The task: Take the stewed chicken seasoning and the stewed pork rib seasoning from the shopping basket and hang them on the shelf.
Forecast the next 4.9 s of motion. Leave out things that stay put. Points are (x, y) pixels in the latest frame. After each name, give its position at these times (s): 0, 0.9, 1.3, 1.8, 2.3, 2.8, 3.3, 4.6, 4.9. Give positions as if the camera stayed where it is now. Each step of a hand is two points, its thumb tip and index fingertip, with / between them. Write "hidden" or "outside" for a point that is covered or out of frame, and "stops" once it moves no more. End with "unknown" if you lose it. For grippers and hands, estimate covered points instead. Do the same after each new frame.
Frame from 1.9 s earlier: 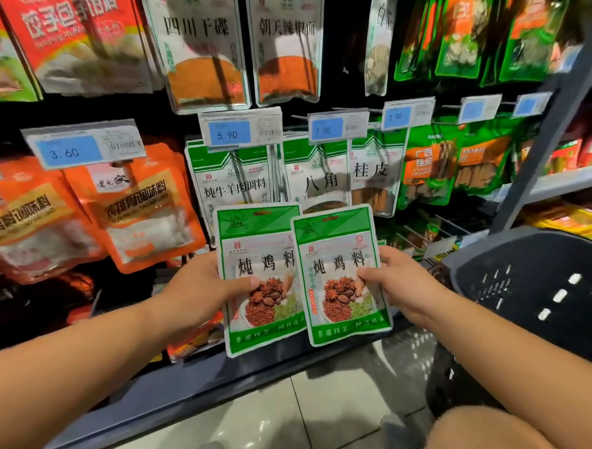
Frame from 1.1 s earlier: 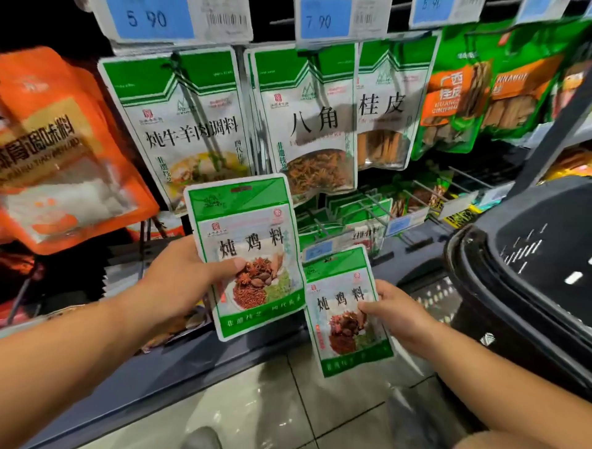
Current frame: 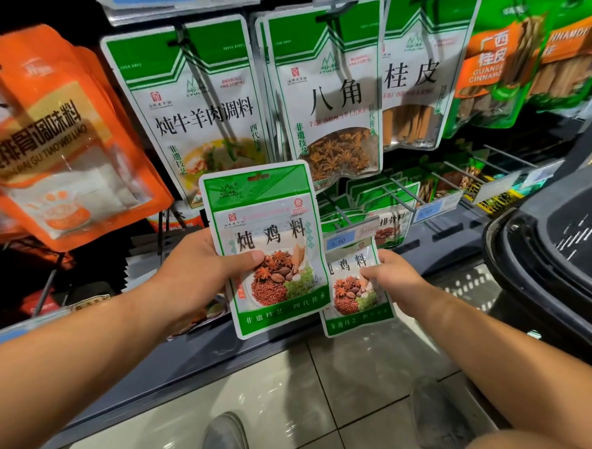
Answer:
green-white stewed chicken seasoning packet: (353, 282) (364, 295) (358, 287) (354, 291) (354, 280) (358, 267) hidden hidden hidden
green-white stewed chicken seasoning packet: (266, 248) (262, 246) (260, 247) (262, 245) (261, 247) (273, 258) (320, 280) (350, 284) (348, 283)
left hand: (258, 257)/(265, 238) (253, 254)/(260, 231) (252, 256)/(260, 231) (255, 254)/(263, 229) (253, 256)/(261, 235) (265, 268)/(270, 247) (309, 292)/(317, 275) (321, 245)/(319, 260) (312, 245)/(314, 278)
right hand: (360, 271)/(358, 264) (376, 291)/(375, 282) (368, 283)/(369, 275) (364, 280)/(363, 274) (361, 267)/(367, 266) (367, 268)/(363, 273) (372, 257)/(355, 266) (372, 274)/(362, 269) (370, 272)/(362, 267)

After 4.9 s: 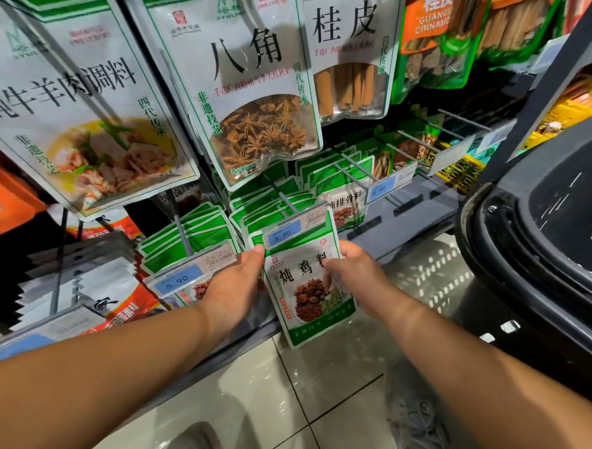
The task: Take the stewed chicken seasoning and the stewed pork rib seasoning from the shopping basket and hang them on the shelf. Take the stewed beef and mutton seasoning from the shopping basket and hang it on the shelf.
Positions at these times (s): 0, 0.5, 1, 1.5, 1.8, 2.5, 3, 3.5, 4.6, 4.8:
green-white stewed chicken seasoning packet: (303, 277) (305, 272) (300, 268) (296, 257) (305, 273) (305, 273) (305, 273) (305, 273) hidden hidden
black plastic shopping basket: (536, 245) (536, 245) (536, 245) (536, 245) (536, 245) outside outside outside outside outside
beef and mutton seasoning packet: hidden hidden hidden hidden hidden hidden hidden hidden (507, 298) (493, 297)
right hand: (325, 262)/(316, 257) (330, 226)/(330, 260) (316, 226)/(319, 259) (322, 230)/(334, 255) (317, 244)/(334, 242) outside outside (539, 336)/(571, 335) (494, 314)/(500, 318) (507, 294)/(503, 294)

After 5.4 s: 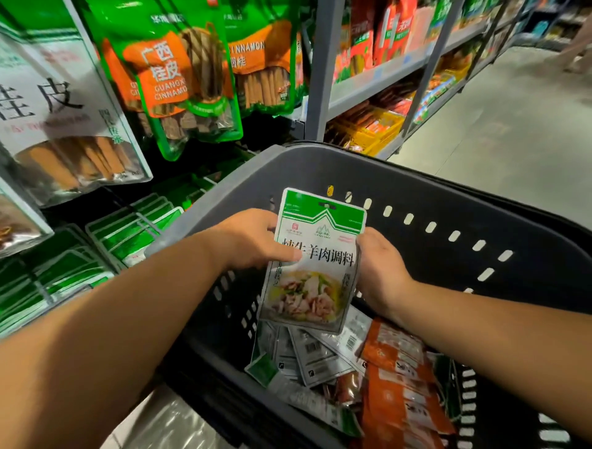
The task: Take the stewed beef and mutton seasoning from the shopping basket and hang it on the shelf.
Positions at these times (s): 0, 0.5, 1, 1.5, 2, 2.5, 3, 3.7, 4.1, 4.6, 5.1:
beef and mutton seasoning packet: (313, 261) (284, 254) (285, 251) (281, 250) (279, 230) (275, 233) (257, 188) (264, 197) (265, 190) (264, 190) (261, 185)
beef and mutton seasoning packet: (347, 335) (330, 327) (331, 311) (335, 290) (333, 249) (324, 238) (281, 230) (276, 238) (274, 234) (283, 237) (268, 237)
beef and mutton seasoning packet: (317, 352) (317, 352) (317, 352) (317, 352) (317, 352) (317, 352) (317, 352) (311, 331) (326, 295) (334, 230) (305, 229)
left hand: (306, 261)/(299, 243) (283, 247)/(281, 231) (283, 244)/(278, 230) (279, 230)/(270, 236) (281, 201)/(284, 225) (286, 199)/(303, 207) (285, 220)/(281, 223) (281, 228)/(270, 229) (280, 221)/(266, 232) (286, 215)/(281, 232) (290, 217)/(285, 224)
right hand: (347, 237)/(330, 238) (307, 304)/(322, 299) (320, 323)/(326, 331) (353, 279)/(344, 279) (357, 222)/(344, 222) (353, 201)/(333, 204) (313, 216)/(304, 239) (324, 323)/(333, 323) (335, 286)/(339, 289) (336, 227)/(334, 234) (307, 243)/(299, 226)

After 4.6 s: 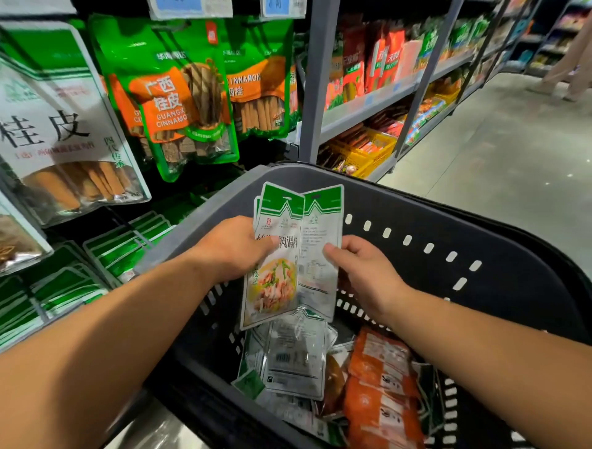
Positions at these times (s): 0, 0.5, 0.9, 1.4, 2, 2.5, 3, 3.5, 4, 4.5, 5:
beef and mutton seasoning packet: (257, 211) (255, 206) (255, 205) (258, 205) (234, 185) (43, 145) hidden hidden hidden hidden hidden
beef and mutton seasoning packet: (273, 257) (258, 258) (255, 248) (255, 246) (238, 235) (118, 229) hidden hidden hidden hidden hidden
beef and mutton seasoning packet: (320, 252) (292, 252) (282, 246) (280, 244) (271, 232) (126, 215) hidden hidden hidden hidden hidden
beef and mutton seasoning packet: (296, 352) (296, 352) (296, 352) (287, 332) (343, 293) hidden hidden hidden hidden hidden hidden
left hand: (277, 236)/(273, 251) (281, 237)/(277, 244) (273, 228)/(263, 238) (273, 227)/(257, 241) (255, 204)/(246, 209) (149, 178)/(102, 268) unknown
right hand: (325, 247)/(324, 254) (298, 262)/(290, 246) (329, 318)/(333, 325) (315, 332)/(312, 324) (347, 247)/(339, 239) (265, 182)/(272, 199) unknown

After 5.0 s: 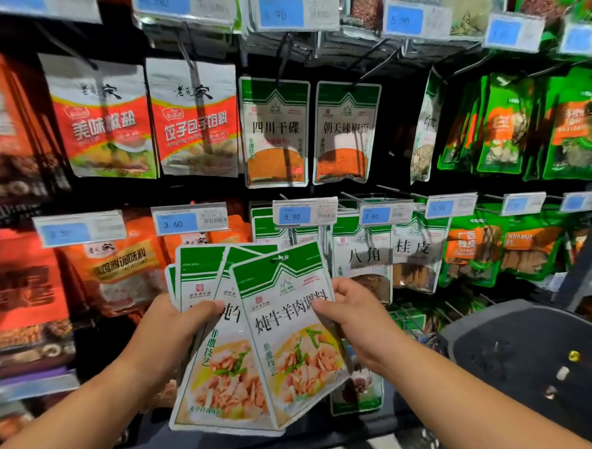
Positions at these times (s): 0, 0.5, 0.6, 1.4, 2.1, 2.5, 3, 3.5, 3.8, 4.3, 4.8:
beef and mutton seasoning packet: (172, 285) (176, 303) (169, 300) (154, 266) (148, 259) (157, 259) (156, 260) (157, 262) (161, 260) (151, 271) (148, 262)
beef and mutton seasoning packet: (197, 329) (185, 351) (179, 351) (166, 312) (161, 305) (169, 305) (167, 304) (169, 307) (177, 305) (166, 317) (164, 297)
beef and mutton seasoning packet: (231, 343) (219, 369) (218, 369) (229, 321) (224, 310) (231, 311) (227, 309) (229, 313) (240, 308) (231, 319) (311, 314)
beef and mutton seasoning packet: (290, 331) (269, 333) (277, 333) (306, 286) (305, 285) (307, 278) (301, 275) (301, 269) (294, 260) (294, 260) hidden
left hand: (217, 302)/(231, 299) (218, 321)/(238, 310) (212, 317)/(229, 304) (199, 280)/(212, 264) (192, 272)/(206, 252) (201, 273)/(212, 256) (197, 273)/(209, 254) (204, 276)/(209, 254) (207, 269)/(213, 254) (200, 281)/(205, 263) (192, 268)/(198, 263)
right hand: (310, 300)/(312, 295) (293, 302)/(291, 294) (300, 302)/(302, 303) (319, 255)/(333, 246) (323, 263)/(330, 258) (322, 255)/(336, 245) (318, 251)/(324, 259) (322, 252)/(335, 264) (315, 252)/(321, 263) (269, 293)/(281, 301) (331, 284)/(330, 291)

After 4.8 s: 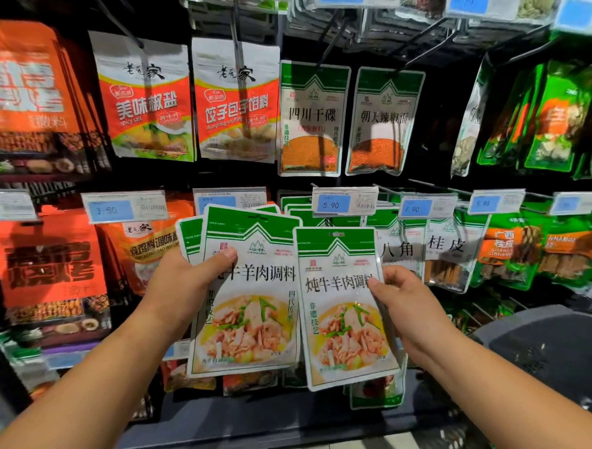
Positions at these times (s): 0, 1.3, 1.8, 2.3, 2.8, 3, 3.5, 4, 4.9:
beef and mutton seasoning packet: (191, 243) (196, 240) (207, 240) (246, 276) (246, 275) (250, 278) (258, 284) (261, 286) (333, 287)
beef and mutton seasoning packet: (205, 278) (271, 210) (270, 208) (319, 295) (341, 284) (337, 274) (340, 270) (338, 265) hidden
beef and mutton seasoning packet: (345, 305) (333, 266) (338, 254) hidden hidden hidden hidden hidden hidden
left hand: (232, 251)/(238, 246) (236, 253)/(244, 243) (251, 256)/(249, 241) (256, 257)/(258, 238) (239, 252)/(240, 236) (250, 261)/(245, 243) (252, 265)/(258, 247) (255, 266)/(259, 247) (301, 256)/(302, 264)
right hand: (366, 276)/(365, 283) (353, 250)/(361, 262) (342, 243)/(332, 269) (344, 251)/(347, 253) (365, 245)/(368, 243) (359, 240)/(359, 245) (360, 234)/(365, 244) (355, 234)/(364, 253) (365, 259)/(369, 277)

